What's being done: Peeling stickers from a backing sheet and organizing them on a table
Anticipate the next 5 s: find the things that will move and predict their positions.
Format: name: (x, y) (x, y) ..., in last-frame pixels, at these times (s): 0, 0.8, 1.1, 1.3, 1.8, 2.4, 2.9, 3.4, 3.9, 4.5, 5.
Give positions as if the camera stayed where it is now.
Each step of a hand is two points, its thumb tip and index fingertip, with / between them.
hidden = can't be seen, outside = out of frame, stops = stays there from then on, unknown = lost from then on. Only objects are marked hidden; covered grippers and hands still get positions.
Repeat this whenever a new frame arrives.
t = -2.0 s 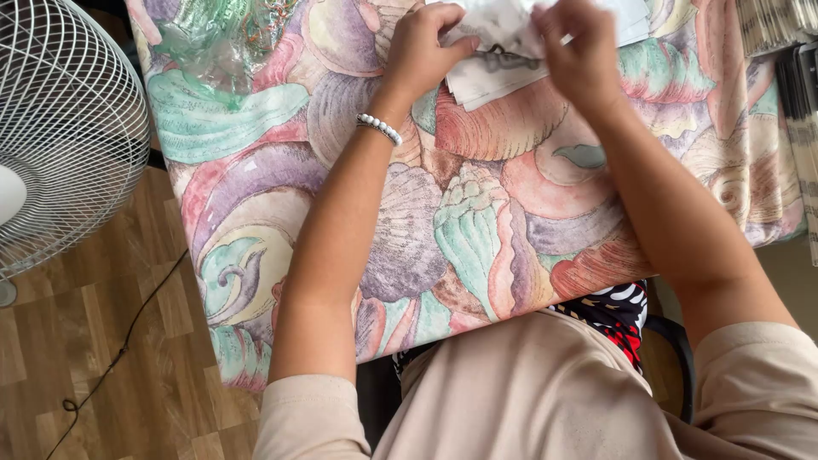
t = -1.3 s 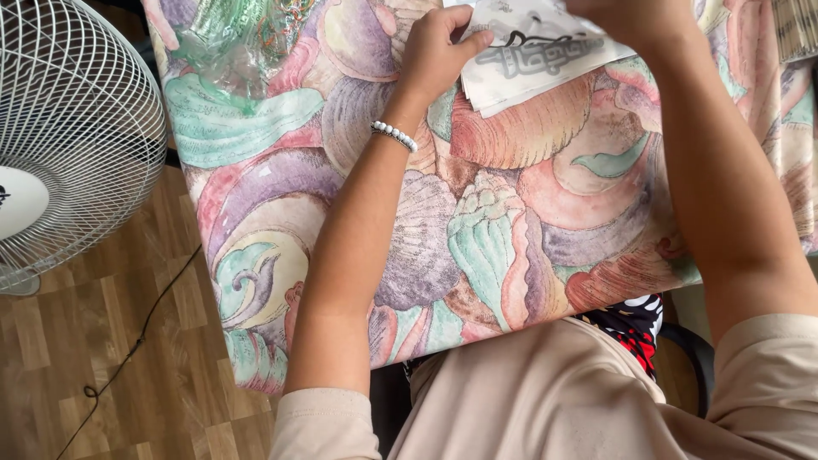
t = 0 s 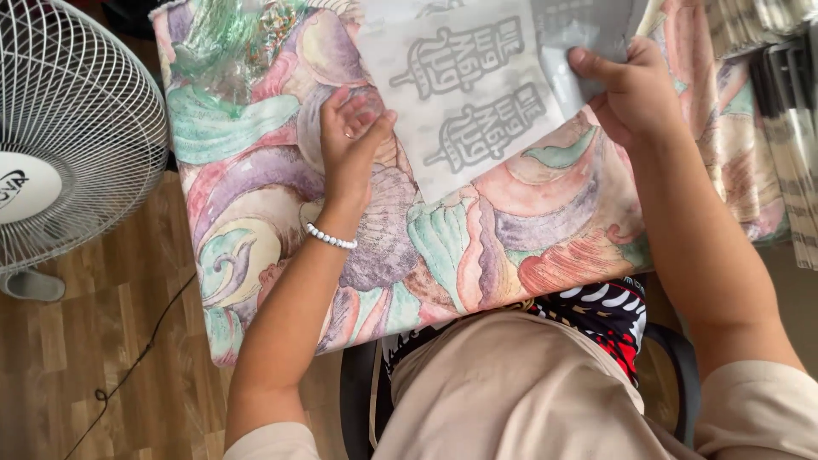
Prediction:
printed shawarma wrapper sheets: (498, 87) (552, 141) (558, 127) (562, 121) (581, 129) (576, 134) (583, 142) (586, 135) (579, 152) (589, 151) (590, 140)
left hand: (391, 117)/(351, 90) (460, 119)/(464, 118) (470, 119)/(473, 111) (481, 132)/(478, 110) (480, 135)/(484, 131) (487, 144)/(489, 140) (492, 149)/(494, 140) (494, 154)/(494, 143) (494, 151)/(496, 147) (490, 152)/(490, 146) (488, 146)/(495, 135)
right hand: (573, 57)/(574, 44) (634, 109)/(652, 90) (645, 131)/(661, 123) (644, 142)/(671, 103) (653, 147)/(675, 138) (641, 157)/(678, 121) (646, 170)/(676, 142) (632, 172)/(657, 151) (653, 170)/(693, 135) (639, 175)/(660, 170) (643, 179)/(665, 168)

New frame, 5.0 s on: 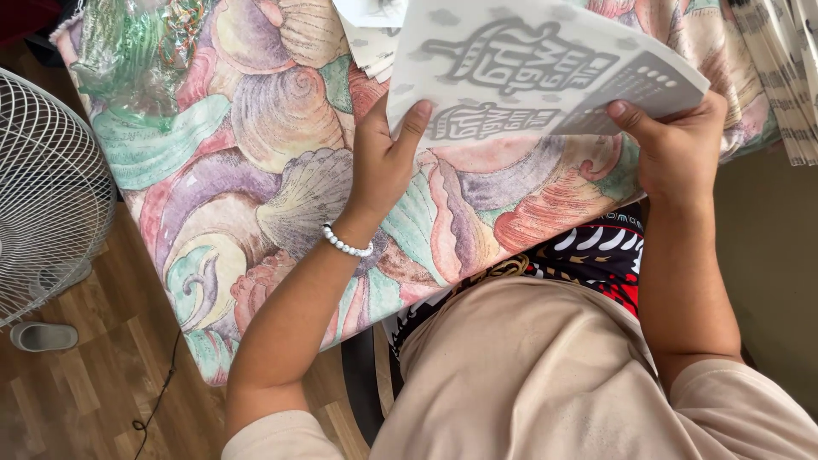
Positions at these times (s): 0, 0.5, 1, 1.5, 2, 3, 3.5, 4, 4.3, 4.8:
printed shawarma wrapper sheets: (539, 74) (541, 79) (534, 79) (517, 76) (500, 177) (489, 181) (487, 181) (486, 183) stops
left hand: (426, 106)/(434, 91) (438, 119)/(442, 118) (436, 119)/(442, 124) (434, 122)/(446, 118) (425, 207)/(406, 175) (389, 132)/(389, 134) (378, 135)/(386, 131) (369, 144)/(382, 143) (375, 145)/(396, 136) (378, 145)/(397, 143)
right hand: (608, 106)/(630, 89) (606, 110)/(630, 68) (653, 62)/outside outside/(572, 6) (469, 91)/(474, 93) (530, 82)/(513, 95) (540, 76)/(517, 93) (548, 98)/(500, 101) (554, 98)/(493, 111) (532, 100)/(453, 121)

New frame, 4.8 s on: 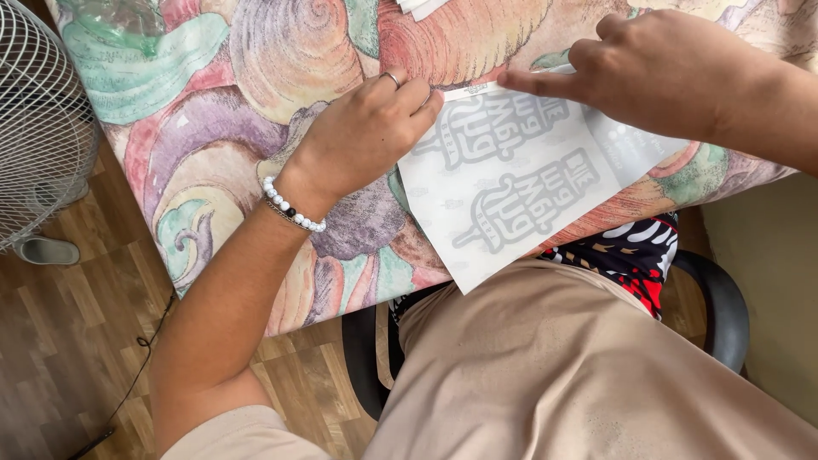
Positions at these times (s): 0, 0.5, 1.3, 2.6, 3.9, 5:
printed shawarma wrapper sheets: (537, 169) (536, 174) (538, 171) (551, 155) (545, 155) (614, 46)
left hand: (409, 101)/(432, 100) (417, 103)/(431, 104) (397, 105)/(438, 87) (454, 132)/(483, 84) (478, 113)/(472, 92) (510, 112)/(506, 106)
right hand: (609, 62)/(504, 79) (612, 52)/(494, 80) (609, 54)/(498, 77) (726, 39)/(704, 34) (660, 46)/(633, 55) (644, 29)/(669, 42)

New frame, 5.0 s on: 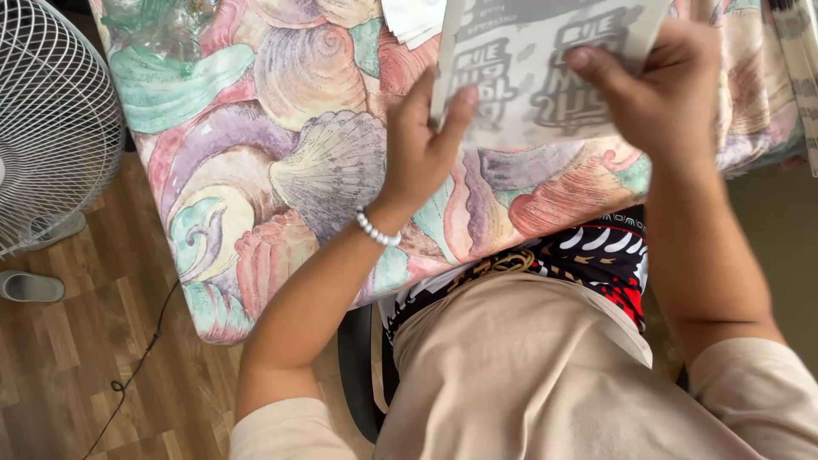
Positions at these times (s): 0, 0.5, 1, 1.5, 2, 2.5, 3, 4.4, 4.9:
printed shawarma wrapper sheets: (550, 57) (546, 110) (518, 112) (526, 108) (541, 121) (538, 118) (543, 118) (539, 122) (535, 126)
left hand: (474, 100)/(472, 102) (428, 92)/(415, 57) (411, 103)/(416, 96) (418, 113)/(425, 105) (442, 173)/(445, 170) (439, 172)/(443, 172) (433, 171)/(440, 174) (444, 171)/(448, 176) (446, 175)/(456, 169)
right hand: (574, 50)/(593, 60) (528, 81)/(520, 58) unknown

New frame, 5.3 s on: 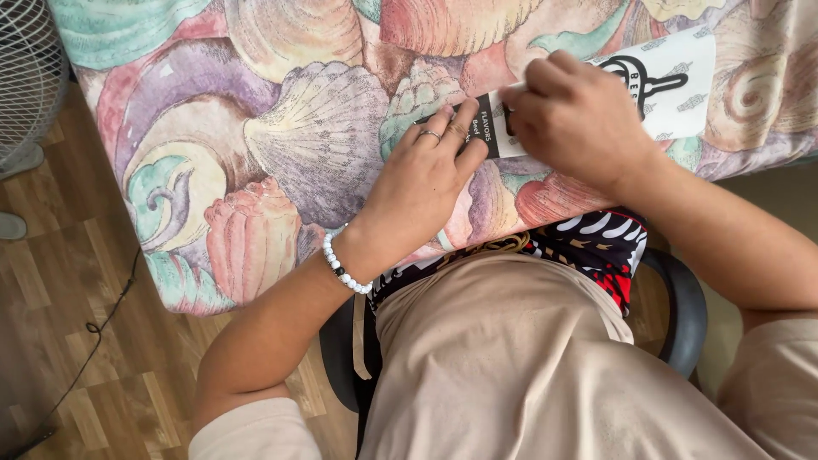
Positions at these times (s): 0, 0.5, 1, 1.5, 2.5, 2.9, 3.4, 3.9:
printed shawarma wrapper sheets: (575, 109) (575, 106) (586, 119) (575, 112) (565, 90) (560, 106) (566, 108) (575, 104)
left hand: (457, 160)/(467, 157) (449, 166)/(517, 143) (465, 155)/(489, 145) (459, 154)/(483, 147) (476, 170)/(524, 137) (450, 160)/(472, 140) (460, 154)/(491, 132) (497, 102)/(492, 78)
right hand: (517, 96)/(519, 102) (680, 51)/(674, 57) (649, 139)/(622, 133) (646, 137)/(631, 134) (587, 161)/(579, 141) (552, 125)/(518, 87) (679, 38)/(654, 17) (521, 109)/(515, 77)

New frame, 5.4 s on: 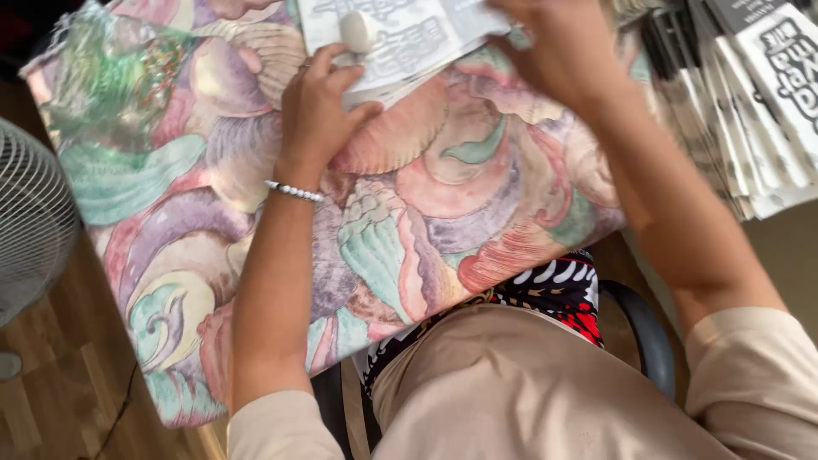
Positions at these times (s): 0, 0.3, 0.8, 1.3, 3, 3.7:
printed shawarma wrapper sheets: (406, 36) (406, 36) (415, 37) (415, 41) (394, 37) (398, 84)
small white bottle: (359, 31) (359, 31) hidden hidden (381, 30) hidden
left hand: (378, 111)/(363, 69) (355, 83)/(352, 79) (362, 107)/(351, 94) (352, 91)/(324, 76) (323, 29)/(312, 34) (318, 134)/(310, 155)
right hand: (487, 37)/(481, 5) (376, 82)/(377, 75) (386, 44)/(389, 55) (361, 69)/(387, 80) (358, 54)/(375, 43) (454, 26)/(449, 15)

